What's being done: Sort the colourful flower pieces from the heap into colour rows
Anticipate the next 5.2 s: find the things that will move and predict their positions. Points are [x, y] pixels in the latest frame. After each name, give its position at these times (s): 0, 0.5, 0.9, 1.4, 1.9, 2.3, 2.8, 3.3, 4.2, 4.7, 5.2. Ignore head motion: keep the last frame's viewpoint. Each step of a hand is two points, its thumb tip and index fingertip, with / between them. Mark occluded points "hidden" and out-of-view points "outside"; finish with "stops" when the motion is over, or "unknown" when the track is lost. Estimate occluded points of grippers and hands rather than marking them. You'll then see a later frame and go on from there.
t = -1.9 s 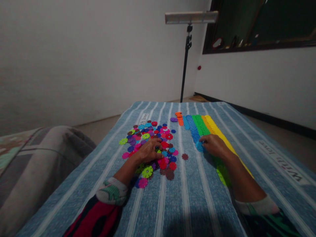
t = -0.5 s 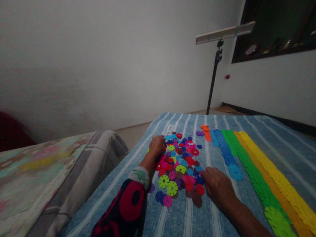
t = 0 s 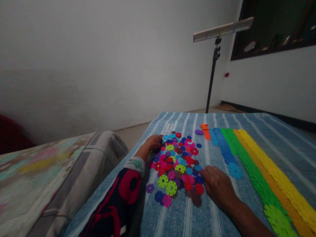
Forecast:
light blue flower piece: [165, 138] [164, 138] [160, 139] [183, 155] [199, 170] [198, 171] [199, 169] [197, 170] [233, 163] [234, 167] [230, 165]
left hand: [164, 146]/[162, 145] [163, 143]/[162, 141] [157, 142]/[158, 142] [182, 157]/[176, 158] [171, 157]/[172, 161] [162, 155]/[161, 155] [160, 149]/[161, 148] [183, 158]/[181, 163] [184, 158]/[185, 161] stops
right hand: [207, 175]/[203, 179] [207, 175]/[203, 179] [206, 174]/[203, 180] [202, 171]/[198, 165] [202, 172]/[197, 169] [202, 172]/[197, 170] [202, 172]/[197, 169] [199, 172]/[194, 169] [234, 163]/[227, 161] [243, 170]/[231, 165] [231, 168]/[225, 163]

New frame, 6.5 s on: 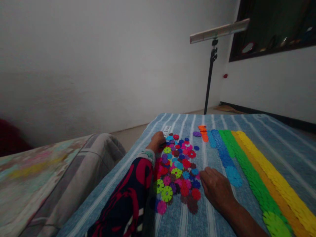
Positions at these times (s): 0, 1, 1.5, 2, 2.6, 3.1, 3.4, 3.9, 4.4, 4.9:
light blue flower piece: hidden hidden hidden hidden [190, 177] [191, 176] [193, 177] [235, 173] [238, 177] [238, 180]
left hand: [164, 142]/[163, 140] [170, 138]/[167, 138] unknown
right hand: [205, 176]/[202, 182] [205, 176]/[202, 181] [205, 176]/[202, 181] [200, 172]/[197, 172] [195, 177]/[191, 172] [194, 178]/[191, 173] [195, 177]/[191, 175] [244, 169]/[234, 166] [249, 175]/[233, 168] [222, 174]/[217, 172]

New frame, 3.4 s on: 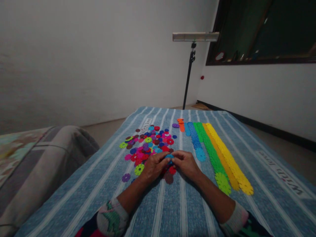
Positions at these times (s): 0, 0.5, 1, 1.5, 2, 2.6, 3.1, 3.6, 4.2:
light blue flower piece: [169, 159] [201, 153] [203, 157] [203, 159] [202, 161] [202, 161] [202, 161] [202, 161] hidden
light blue flower piece: hidden hidden hidden hidden hidden hidden [148, 129] [164, 133] [203, 156]
left hand: [169, 159]/[173, 159] [169, 160]/[172, 160] [169, 161]/[172, 163] [169, 164]/[171, 167] [160, 153]/[164, 154] [151, 132]/[147, 131] [147, 132]/[146, 131] [161, 136]/[159, 140] [196, 154]/[196, 156]
right hand: [172, 159]/[168, 158] [207, 150]/[200, 149] [210, 154]/[201, 151] [192, 155]/[189, 155] [175, 163]/[173, 167] [175, 163]/[171, 166] [174, 162]/[171, 167] [169, 165]/[168, 167] [165, 177]/[162, 178]

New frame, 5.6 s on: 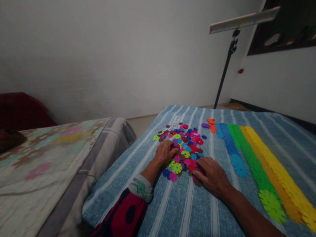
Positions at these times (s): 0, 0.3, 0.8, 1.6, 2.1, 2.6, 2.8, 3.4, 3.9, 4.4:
left hand: [177, 149]/[174, 148] [180, 151]/[176, 148] [176, 149]/[177, 148] [175, 146]/[176, 148] [177, 146]/[179, 146] [167, 141]/[169, 143] [162, 141]/[164, 141] [157, 140]/[157, 137] [159, 138]/[156, 137] [159, 138]/[158, 139]
right hand: [193, 170]/[195, 167] [191, 179]/[191, 168] [199, 167]/[197, 168] [191, 171]/[194, 165] [191, 171]/[193, 164] [193, 171]/[194, 166] stops

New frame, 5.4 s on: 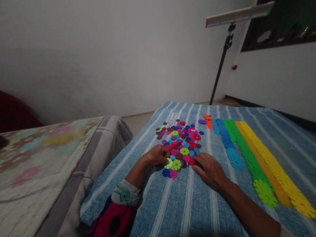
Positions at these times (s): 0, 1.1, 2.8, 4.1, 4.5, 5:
lime green flower piece: [168, 162] [179, 166] [188, 160] [263, 184] [273, 210] [273, 210]
lime green flower piece: [168, 164] [178, 167] [187, 161] [263, 187] [270, 204] [270, 204]
lime green flower piece: [177, 165] [180, 168] [187, 162] [265, 190] [267, 198] [267, 198]
left hand: [168, 164]/[166, 160] [179, 170]/[179, 164] [187, 163]/[184, 159] [188, 160]/[185, 161] [187, 160]/[185, 161] [180, 152]/[179, 154]
right hand: [194, 165]/[193, 163] [194, 165]/[193, 163] [186, 163]/[186, 163] [272, 185]/[260, 183] [246, 172]/[237, 166] [195, 147]/[194, 148]

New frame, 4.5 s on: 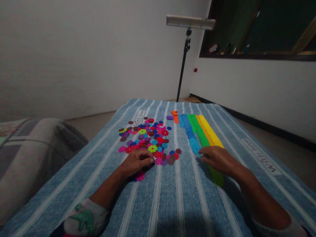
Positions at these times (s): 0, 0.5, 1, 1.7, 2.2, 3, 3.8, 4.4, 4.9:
lime green flower piece: [153, 149] [153, 149] [151, 152] [129, 142] [119, 147] [114, 149] stops
left hand: [154, 161]/[152, 162] [147, 154]/[146, 157] [149, 154]/[151, 152] [131, 145]/[130, 143] [116, 149]/[118, 149] [132, 151]/[133, 153] [126, 148]/[130, 145] [136, 141]/[134, 141] [139, 141]/[139, 141]
right hand: [203, 159]/[197, 156] [163, 146]/[162, 147] [163, 150]/[162, 148] [164, 148]/[162, 147] [160, 151]/[158, 152] [167, 148]/[167, 151] [162, 151]/[162, 155] stops

